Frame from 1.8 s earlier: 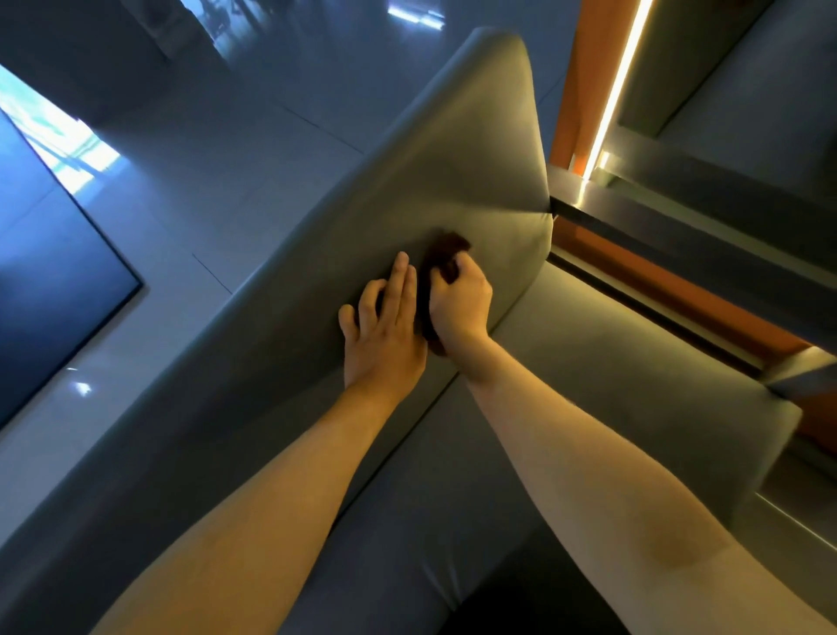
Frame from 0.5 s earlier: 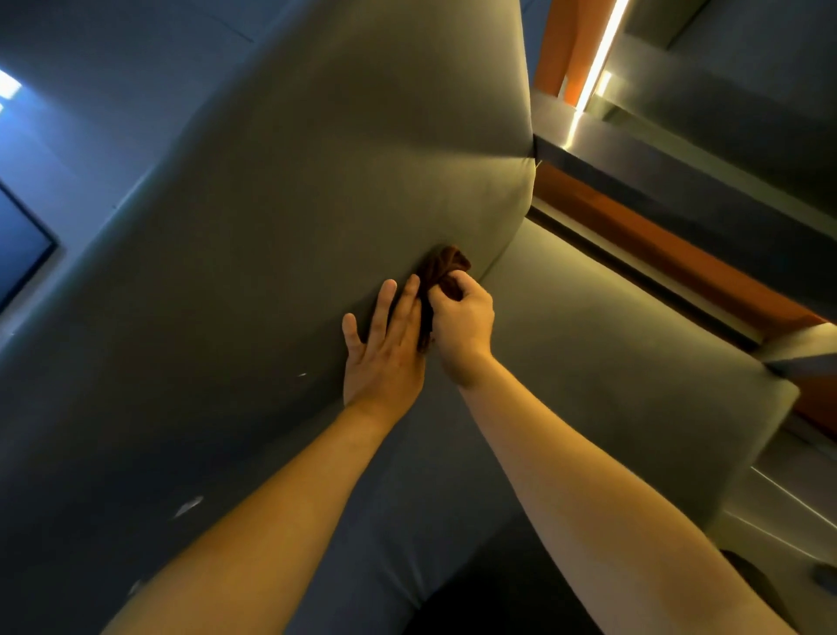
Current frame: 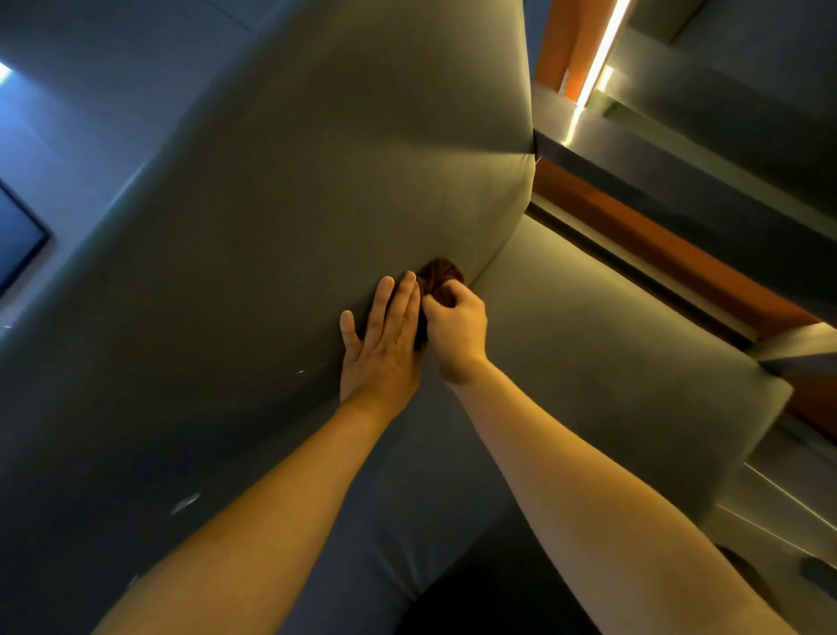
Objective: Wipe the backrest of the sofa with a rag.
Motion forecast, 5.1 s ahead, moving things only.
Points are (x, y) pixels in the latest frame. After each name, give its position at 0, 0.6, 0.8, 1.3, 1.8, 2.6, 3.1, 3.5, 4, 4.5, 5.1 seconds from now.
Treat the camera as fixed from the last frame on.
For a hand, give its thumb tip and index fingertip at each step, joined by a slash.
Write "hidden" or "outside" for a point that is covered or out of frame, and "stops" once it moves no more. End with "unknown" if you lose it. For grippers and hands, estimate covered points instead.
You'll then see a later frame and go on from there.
dark red rag: (437, 281) (437, 285) (437, 286) (430, 312) (444, 297) (382, 392) (339, 472) (333, 415) (332, 406) (330, 400) (340, 401)
left hand: (413, 344)/(402, 282) (410, 342)/(404, 284) (413, 343)/(408, 285) (408, 340)/(405, 283) (409, 346)/(409, 287) (372, 425)/(369, 398) (341, 491)/(330, 438) (285, 471)/(262, 403) (276, 458)/(251, 409) (282, 460)/(249, 412) (288, 457)/(266, 402)
right hand: (426, 300)/(427, 309) (423, 303)/(418, 311) (434, 301)/(431, 300) (406, 330)/(405, 323) (429, 311)/(430, 302) (385, 387)/(386, 386) (348, 475)/(339, 453) (346, 405)/(346, 396) (328, 399)/(332, 392) (326, 395)/(329, 391) (339, 397)/(343, 391)

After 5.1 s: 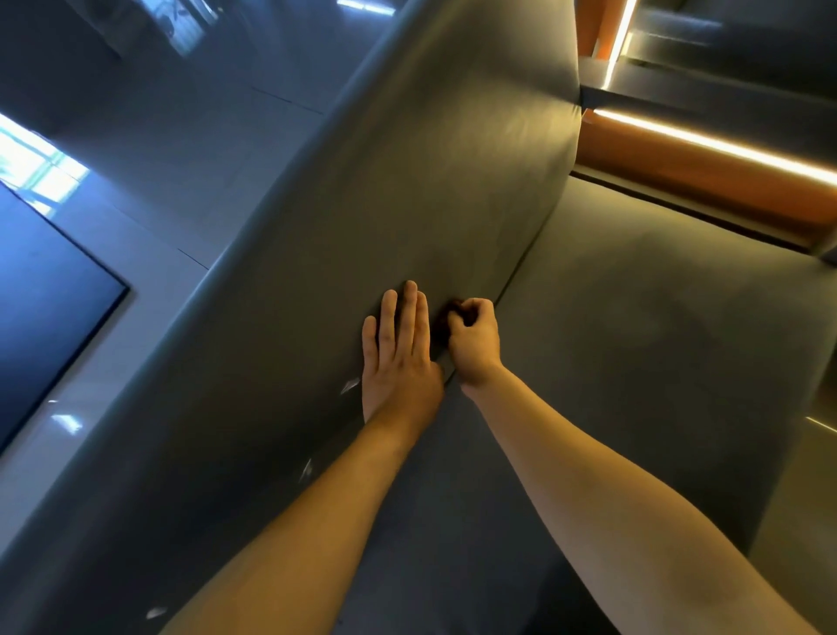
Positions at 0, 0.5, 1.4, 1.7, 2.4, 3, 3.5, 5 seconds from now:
dark red rag: (452, 317) (472, 305) (486, 324) (466, 322) (319, 285) (309, 338) (326, 326) (336, 365)
left hand: (425, 352)/(411, 291) (433, 352)/(422, 289) (433, 353)/(425, 291) (439, 348)/(425, 292) (234, 368)/(223, 292) (253, 379)/(220, 305) (256, 372)/(225, 300) (306, 450)/(300, 394)
right hand: (452, 314)/(455, 308) (464, 307)/(469, 298) (478, 338)/(487, 312) (466, 339)/(467, 308) (306, 308)/(308, 263) (311, 346)/(308, 315) (322, 351)/(319, 312) (328, 383)/(335, 341)

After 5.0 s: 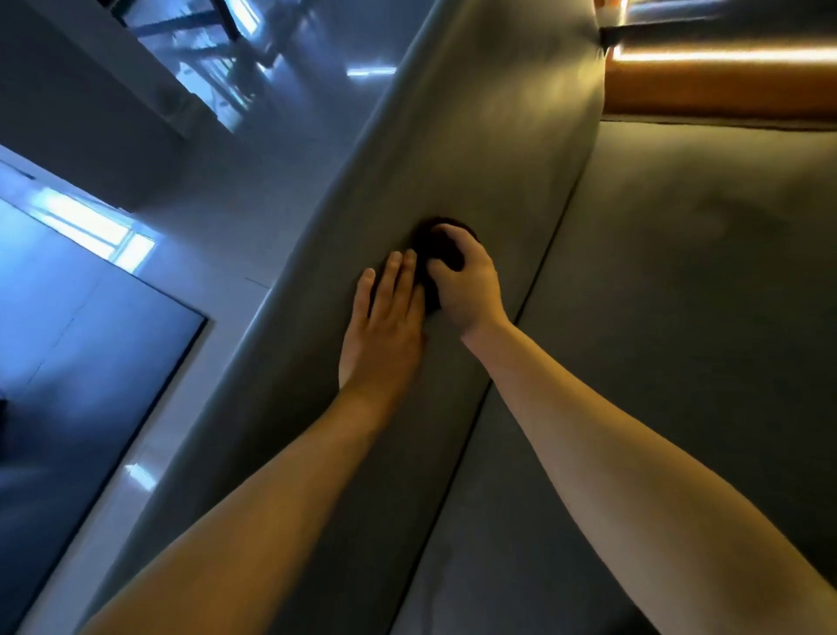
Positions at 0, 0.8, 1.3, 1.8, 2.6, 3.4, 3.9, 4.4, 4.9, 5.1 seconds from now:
dark red rag: (438, 249) (465, 299) (450, 292) (455, 273) (458, 320) (478, 232) (511, 285) (491, 321) (478, 338) (433, 341)
left hand: (423, 323)/(416, 265) (424, 316)/(418, 265) (424, 312)/(418, 264) (422, 314)/(416, 264) (428, 319)/(420, 264) (460, 316)/(454, 257) (473, 314)/(467, 256) (461, 327)/(463, 267) (394, 351)/(391, 289) (392, 348)/(388, 288)
right hand: (434, 263)/(435, 230) (458, 305)/(463, 289) (438, 296)/(440, 274) (450, 280)/(453, 258) (455, 317)/(455, 298) (473, 243)/(476, 216) (514, 290)/(515, 268) (490, 322)/(492, 302) (467, 345)/(472, 324) (426, 346)/(427, 321)

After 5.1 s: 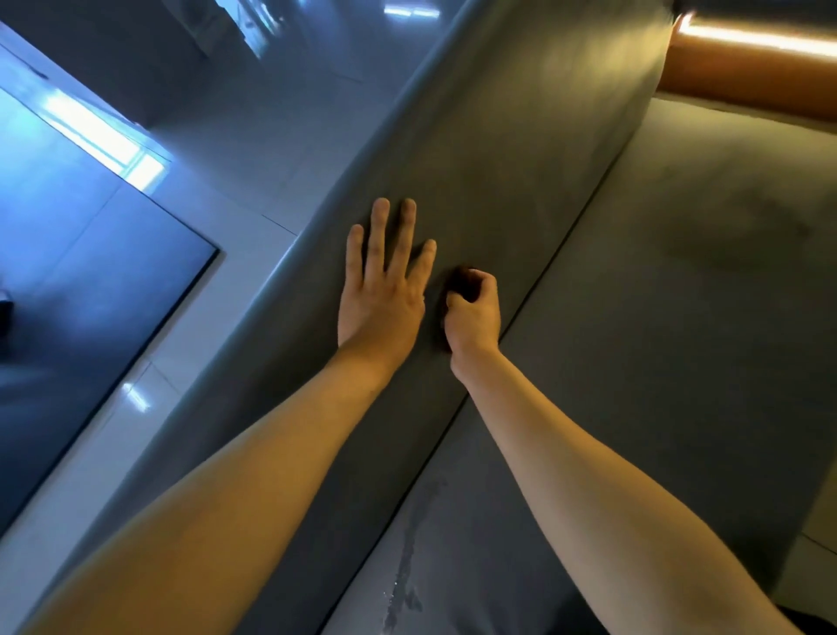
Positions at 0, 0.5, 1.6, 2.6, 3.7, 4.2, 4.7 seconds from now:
dark red rag: (459, 289) (443, 321) (428, 302) (437, 322) (440, 318) (448, 329) (441, 317)
left hand: (421, 289)/(427, 229) (388, 294)/(393, 233) (378, 308)/(381, 253) (386, 319)/(395, 268) stops
right hand: (451, 293)/(456, 269) (443, 325)/(450, 298) (419, 311)/(431, 279) (431, 327)/(445, 296) (425, 331)/(441, 298) (446, 326)/(466, 303) (429, 338)/(439, 302)

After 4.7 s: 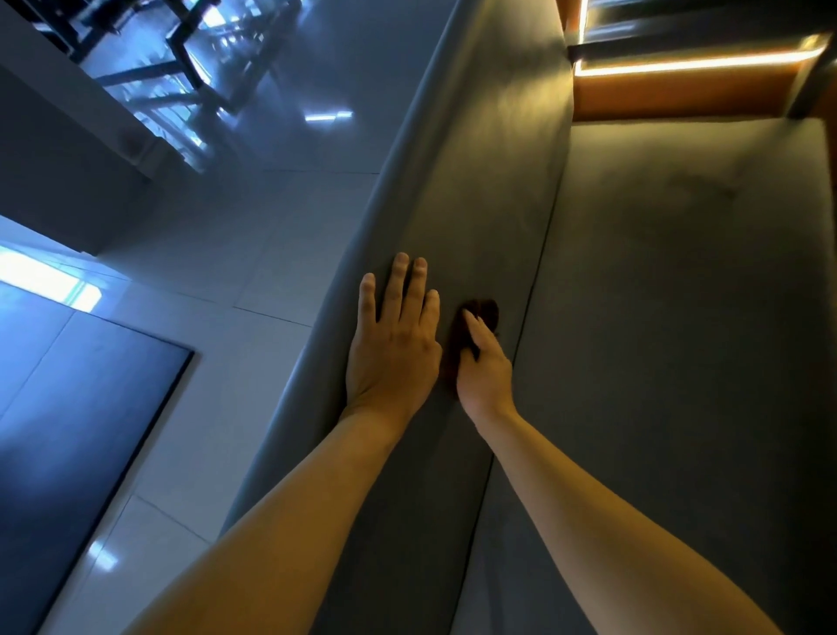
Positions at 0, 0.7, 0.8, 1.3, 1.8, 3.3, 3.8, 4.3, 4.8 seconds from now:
dark red rag: (473, 325) (497, 343) (504, 348) (503, 335) (501, 332) (422, 406) (425, 441) (425, 455) (408, 454)
left hand: (436, 327)/(429, 280) (462, 372)/(448, 314) (462, 371)/(450, 312) (465, 373)/(456, 318) (466, 382)/(463, 337) (394, 475)/(375, 424) (392, 469)/(374, 449) (392, 468)/(378, 454) (409, 486)/(382, 478)
right hand: (468, 347)/(467, 312) (492, 359)/(493, 328) (499, 358)/(500, 328) (494, 350)/(497, 320) (493, 351)/(494, 317) (428, 396)/(417, 370) (426, 426)/(403, 402) (423, 437)/(400, 409) (413, 455)/(381, 436)

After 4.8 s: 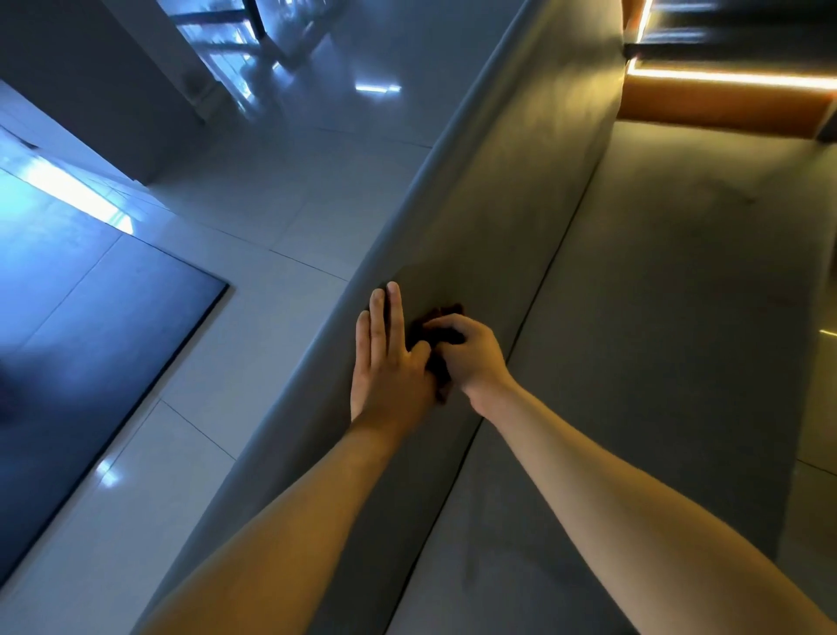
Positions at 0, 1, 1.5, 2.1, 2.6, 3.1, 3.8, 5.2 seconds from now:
dark red rag: (438, 342) (445, 328) (466, 315) (487, 390) (439, 398) (381, 378) (398, 413) (398, 408)
left hand: (436, 362)/(415, 357) (435, 378)/(429, 344) (437, 400)/(439, 379) (458, 415)/(450, 419) (428, 426)/(427, 429) (359, 425)/(357, 406) (367, 427)/(364, 438) (370, 443)/(374, 417)
right hand: (441, 344)/(420, 323) (443, 339)/(428, 314) (462, 320)/(452, 306) (492, 390)/(493, 372) (444, 395)/(441, 381) (379, 377)/(374, 368) (391, 423)/(380, 407) (400, 399)/(393, 383)

